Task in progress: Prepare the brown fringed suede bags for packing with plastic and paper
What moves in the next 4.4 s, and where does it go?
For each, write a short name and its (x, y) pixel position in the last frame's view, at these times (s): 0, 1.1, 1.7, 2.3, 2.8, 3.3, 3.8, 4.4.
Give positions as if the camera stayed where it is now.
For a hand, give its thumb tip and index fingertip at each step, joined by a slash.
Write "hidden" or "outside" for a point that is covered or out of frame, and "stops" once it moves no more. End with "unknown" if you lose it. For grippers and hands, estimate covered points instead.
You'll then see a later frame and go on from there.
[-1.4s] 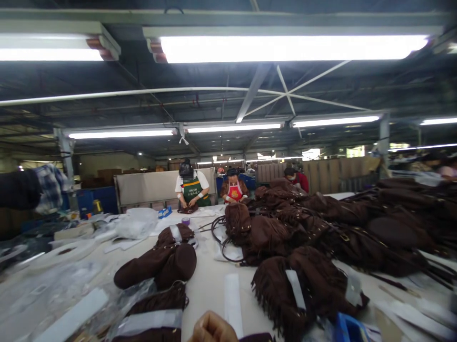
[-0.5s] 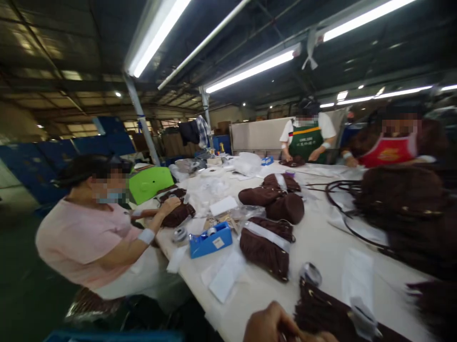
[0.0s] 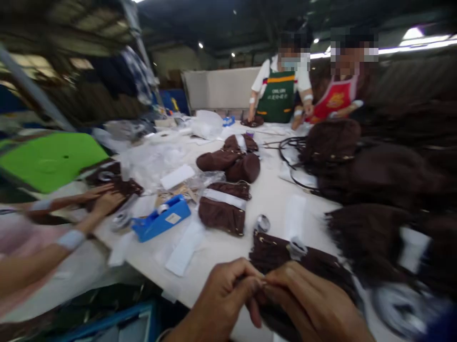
coiled strap wrapped in plastic: (263, 224) (264, 218) (263, 216) (248, 218) (249, 216) (249, 217) (252, 218) (253, 217)
left hand: (265, 281)/(267, 296) (263, 224)/(258, 226) (263, 223)/(258, 224) (255, 219)/(251, 227) (256, 218)/(253, 226) (256, 217)/(253, 225) (256, 220)/(251, 227) (255, 236)/(252, 239)
right hand: (278, 296)/(269, 303) (274, 228)/(272, 230) (271, 227)/(269, 228) (265, 227)/(264, 226) (264, 228)/(263, 228) (262, 230)/(259, 231) (259, 230)/(259, 233) (257, 232)/(258, 233)

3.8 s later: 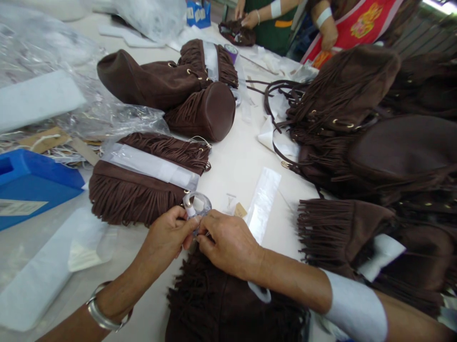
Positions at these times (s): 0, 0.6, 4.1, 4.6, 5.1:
left hand: (201, 215)/(192, 224) (195, 243)/(192, 240) unknown

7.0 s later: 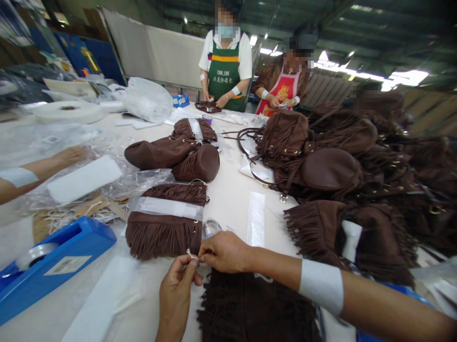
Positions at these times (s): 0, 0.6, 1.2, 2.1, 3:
left hand: (196, 259)/(195, 261) (196, 261)/(195, 266) (206, 263)/(207, 266) unknown
right hand: (205, 258)/(201, 260) (205, 253)/(202, 253) (233, 230)/(227, 228) (236, 245)/(230, 234) (229, 245)/(226, 240)

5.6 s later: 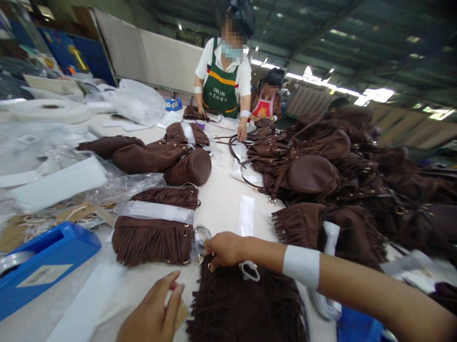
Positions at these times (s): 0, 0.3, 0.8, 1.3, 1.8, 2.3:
brown fringed suede bag: (246, 304) (246, 299) (247, 310) (252, 325) (249, 322) (251, 320)
left hand: (188, 285)/(187, 272) (194, 278)/(199, 280) (206, 272)/(209, 259) outside/(217, 336) outside/(228, 339) outside
right hand: (212, 275)/(210, 256) (213, 271)/(213, 256) (235, 265)/(231, 258) (302, 293)/(290, 283) outside (307, 323)/(292, 313)

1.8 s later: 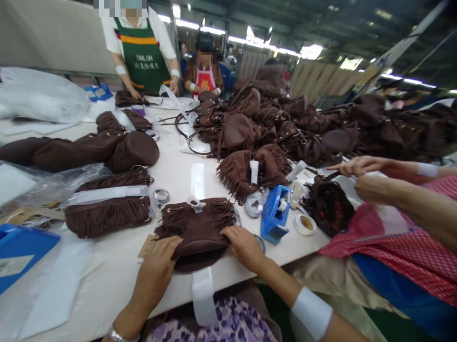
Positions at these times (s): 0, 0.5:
left hand: (175, 255)/(181, 243) (206, 250)/(210, 233)
right hand: (231, 243)/(221, 235) (231, 218)/(222, 217)

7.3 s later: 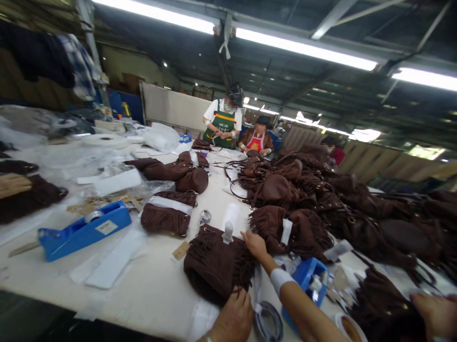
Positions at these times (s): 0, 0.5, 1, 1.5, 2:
brown fringed suede bag: (220, 266) (217, 254) (214, 263) (214, 265) (211, 256)
left hand: (254, 309)/(249, 302) (191, 279)/(192, 271) (185, 269)/(188, 262) (189, 275)/(185, 268) (182, 272)/(185, 266)

